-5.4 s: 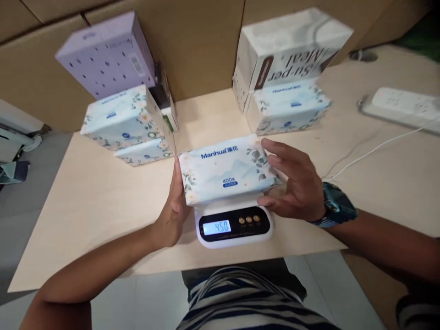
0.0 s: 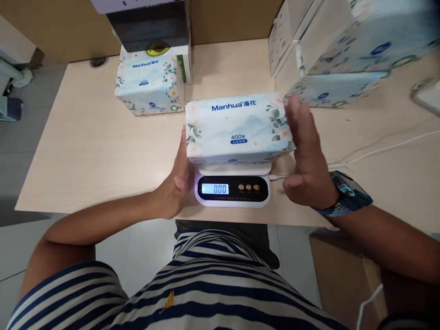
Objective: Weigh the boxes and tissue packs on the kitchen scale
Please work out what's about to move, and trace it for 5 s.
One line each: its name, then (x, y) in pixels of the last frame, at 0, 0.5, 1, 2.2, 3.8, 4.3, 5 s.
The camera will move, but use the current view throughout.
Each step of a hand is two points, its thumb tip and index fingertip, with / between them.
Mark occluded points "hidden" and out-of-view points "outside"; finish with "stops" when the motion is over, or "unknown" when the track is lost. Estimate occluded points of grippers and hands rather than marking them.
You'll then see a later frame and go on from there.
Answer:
Manhua tissue pack: (238, 130) (240, 124) (319, 91) (310, 127) stops
Manhua tissue pack: (150, 84) (150, 84) (150, 84) (214, 98) (369, 67) stops
left hand: (178, 176)/(201, 123) (150, 155)/(172, 107) (290, 161)/(298, 59) (143, 197)/(156, 82) (365, 16)/(299, 17) (133, 74)/(111, 71) (137, 78)/(112, 55)

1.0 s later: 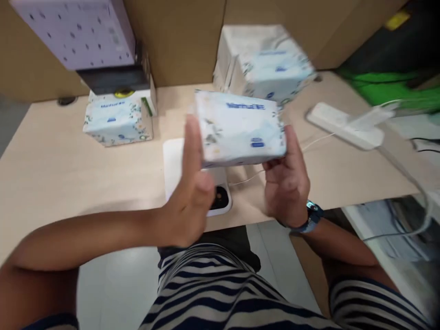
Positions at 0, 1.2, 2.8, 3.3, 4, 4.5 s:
Manhua tissue pack: (241, 127) (255, 146) stops
Manhua tissue pack: (118, 120) (170, 138) (268, 111) stops
left hand: (212, 178)/(212, 117) (114, 220)/(126, 128) (242, 95)/(221, 85) (109, 117)/(88, 114) (113, 120)/(89, 103) (115, 122)/(91, 105)
right hand: (276, 183)/(284, 129) (225, 111)/(206, 127) (304, 123)/(330, 85) (172, 152)/(170, 127) (232, 120)/(236, 94) (241, 116)/(257, 48)

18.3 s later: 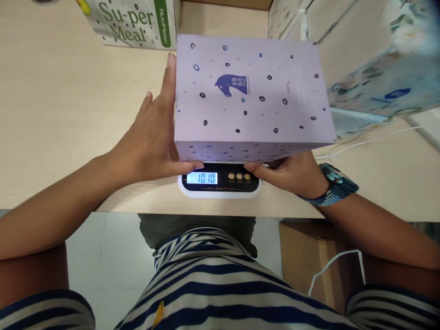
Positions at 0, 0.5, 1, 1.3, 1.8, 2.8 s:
purple dotted box: (251, 96) (245, 99) (229, 88) (213, 83) (234, 100) (343, 189)
right hand: (242, 165)/(244, 149) (240, 166)/(241, 149) (307, 147)/(293, 78) (341, 96)/(269, 67) (263, 158)/(276, 96) unknown

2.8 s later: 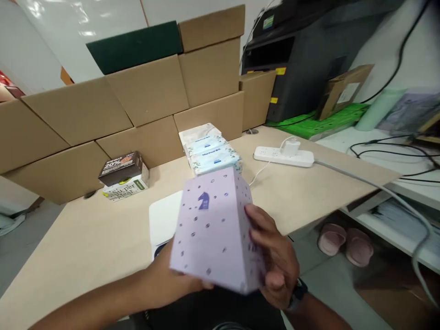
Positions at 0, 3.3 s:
dark brown BUJI snack box: (121, 168) (186, 204)
left hand: (217, 288)/(221, 225) (143, 210)/(157, 209)
right hand: (260, 280)/(253, 229) (188, 208)/(191, 200)

